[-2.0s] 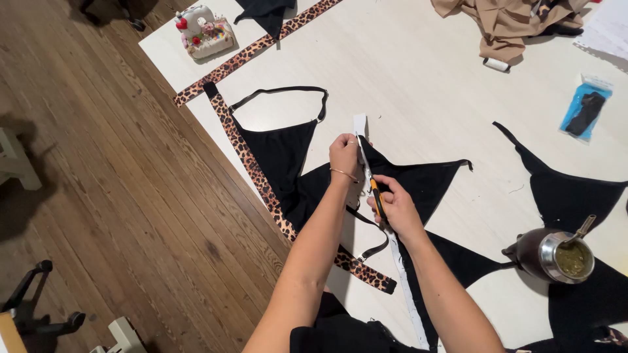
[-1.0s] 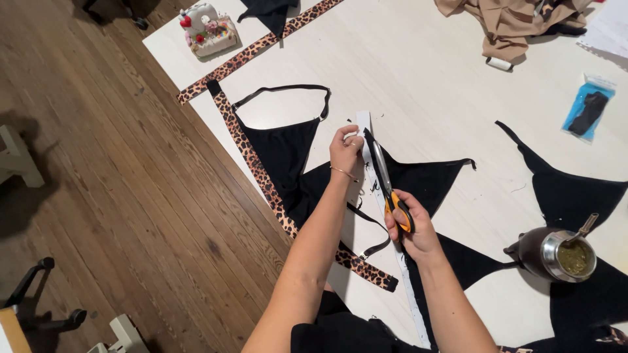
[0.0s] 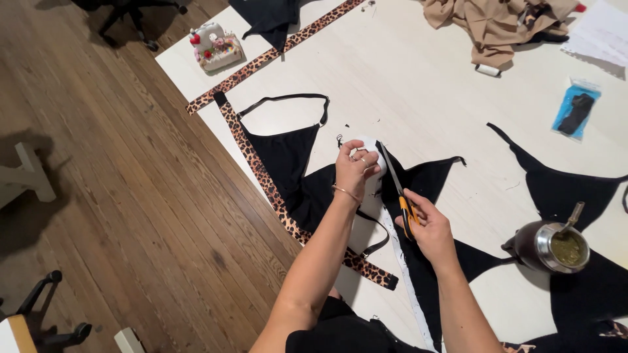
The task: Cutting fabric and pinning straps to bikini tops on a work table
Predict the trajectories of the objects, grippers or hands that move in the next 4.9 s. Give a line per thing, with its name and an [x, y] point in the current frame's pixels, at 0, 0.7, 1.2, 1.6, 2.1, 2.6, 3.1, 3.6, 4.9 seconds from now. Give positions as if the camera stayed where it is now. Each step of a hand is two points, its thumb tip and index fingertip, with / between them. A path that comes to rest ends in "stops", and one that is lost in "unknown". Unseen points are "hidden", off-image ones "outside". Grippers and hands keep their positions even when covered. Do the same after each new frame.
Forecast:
orange-handled scissors: [402, 198] [434, 218] [437, 217] [439, 217] [441, 213] [408, 223] [405, 222] [410, 223] [414, 225]
black bikini top with pinned white-backed leopard band: [412, 245] [419, 248] [412, 254] [416, 241] [413, 234] [413, 207] [416, 206] stops
left hand: [375, 154]/[363, 144] [383, 176]/[366, 166] [388, 183]/[373, 172] [372, 170]/[366, 163] [372, 164]/[366, 157] [376, 163]/[373, 154] [382, 165]/[380, 156] stops
right hand: [395, 218]/[407, 191] [436, 225]/[430, 211] [395, 186]/[395, 185] [462, 226]/[463, 215] [441, 238]/[448, 219] [428, 243]/[412, 220] [422, 243]/[408, 218] [424, 247]/[414, 223] [432, 246]/[418, 225]

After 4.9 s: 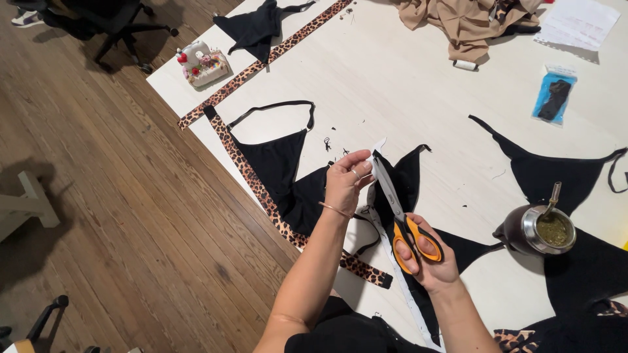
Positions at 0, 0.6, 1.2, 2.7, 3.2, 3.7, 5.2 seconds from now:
orange-handled scissors: [401, 220] [400, 227] [404, 219] [444, 206] [445, 207] [446, 193] [445, 183]
black bikini top with pinned white-backed leopard band: [408, 201] [406, 207] [393, 217] [399, 222] [400, 221] [400, 217] [391, 207]
left hand: [371, 164]/[369, 154] [370, 165]/[368, 155] [373, 167]/[362, 154] [335, 131]/[326, 125] [330, 138]/[327, 124] [336, 129]/[325, 123] [331, 151]/[340, 137]
right hand: [420, 238]/[406, 219] [414, 258]/[403, 230] [417, 246]/[408, 221] [445, 229]/[452, 213] [443, 227]/[453, 210] [445, 212]/[454, 194] [399, 231]/[397, 208]

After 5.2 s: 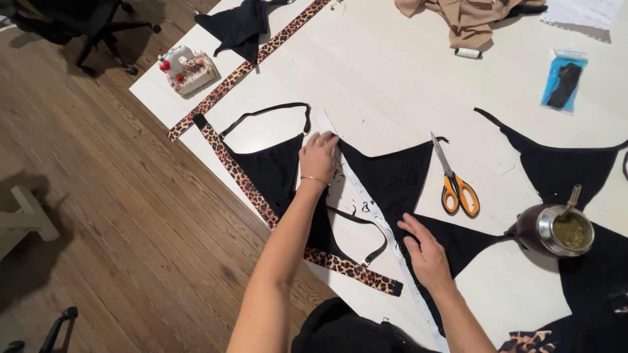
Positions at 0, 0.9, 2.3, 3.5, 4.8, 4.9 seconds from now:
black bikini top with pinned white-backed leopard band: [397, 211] [406, 200] [410, 211] outside [119, 218] [118, 195]
left hand: [331, 154]/[339, 138] [337, 158]/[348, 132] [333, 136]/[333, 132] outside [116, 128]/[115, 129] [68, 75]/[79, 91]
right hand: [408, 239]/[404, 215] [424, 234]/[407, 230] [430, 278]/[453, 261] [446, 290]/[474, 264] [329, 203]/[335, 180] [325, 205]/[323, 190]

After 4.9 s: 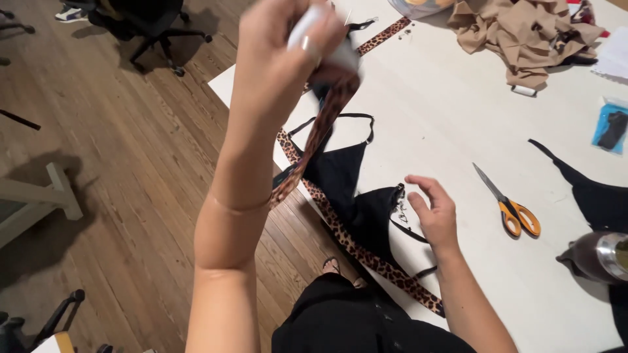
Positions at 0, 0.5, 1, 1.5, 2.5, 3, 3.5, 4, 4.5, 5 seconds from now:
black bikini top with pinned white-backed leopard band: [319, 127] [547, 72] [480, 82] [508, 80] [445, 167] [447, 163] [442, 169] stops
left hand: [339, 21]/[327, 37] outside outside outside [368, 83]/[375, 85] [413, 151]/[429, 147] [408, 158]/[418, 156] [411, 159]/[412, 158] [401, 159]/[414, 156] [373, 162]/[388, 158]
right hand: [411, 192]/[408, 180] [455, 156]/[512, 143] [486, 215]/[484, 206] [594, 216]/[597, 212] [510, 305]/[501, 288] [432, 187]/[458, 176] [425, 200]/[438, 189] [425, 200]/[442, 190] [431, 211]/[438, 203] [438, 214]/[440, 204]

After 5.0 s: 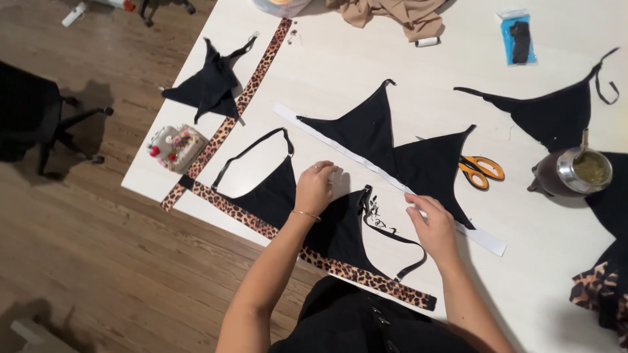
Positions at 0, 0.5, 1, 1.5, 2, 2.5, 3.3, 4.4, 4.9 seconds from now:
black bikini top with pinned white-backed leopard band: [394, 162] [391, 159] [392, 152] [390, 137] [387, 135] [410, 140] [375, 41] [369, 162] [365, 160]
left hand: [326, 181]/[337, 170] [312, 162]/[316, 154] [299, 120]/[285, 109] [298, 118]/[290, 111] [297, 115]/[296, 115] [370, 82]/[370, 70] [364, 120]/[354, 95] [279, 130]/[301, 116] [312, 134]/[303, 114]
right hand: [408, 208]/[405, 198] [409, 198]/[404, 194] [389, 175]/[379, 166] [368, 150]/[369, 152] [370, 157]/[367, 155] [374, 101]/[370, 85] outside [451, 220]/[451, 214] [450, 144]/[452, 150]

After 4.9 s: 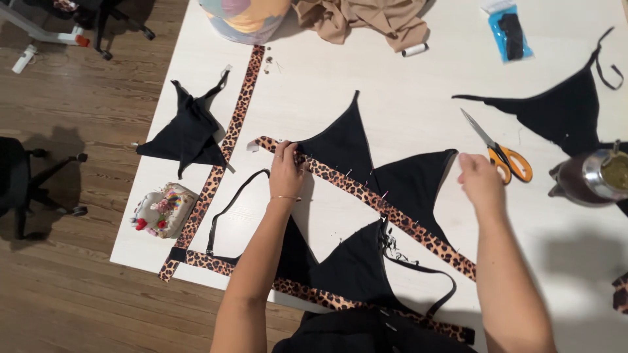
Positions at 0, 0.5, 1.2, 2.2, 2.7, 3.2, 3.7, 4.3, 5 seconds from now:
black bikini top with pinned white-backed leopard band: [371, 184] [367, 181] [373, 185] [388, 191] [391, 190] [394, 188] [397, 197] stops
left hand: [308, 164]/[296, 146] [278, 147]/[266, 130] [385, 260]/[378, 233] [383, 226]/[386, 204] [386, 201]/[386, 202] [387, 200]/[385, 197] [382, 214]/[390, 207] stops
right hand: [460, 156]/[461, 160] [426, 178]/[451, 151] [404, 215]/[408, 199] [398, 231]/[398, 217] [450, 235]/[449, 221] [453, 257]/[453, 248] [477, 269]/[471, 265] [443, 265]/[445, 231] [437, 254]/[435, 236]

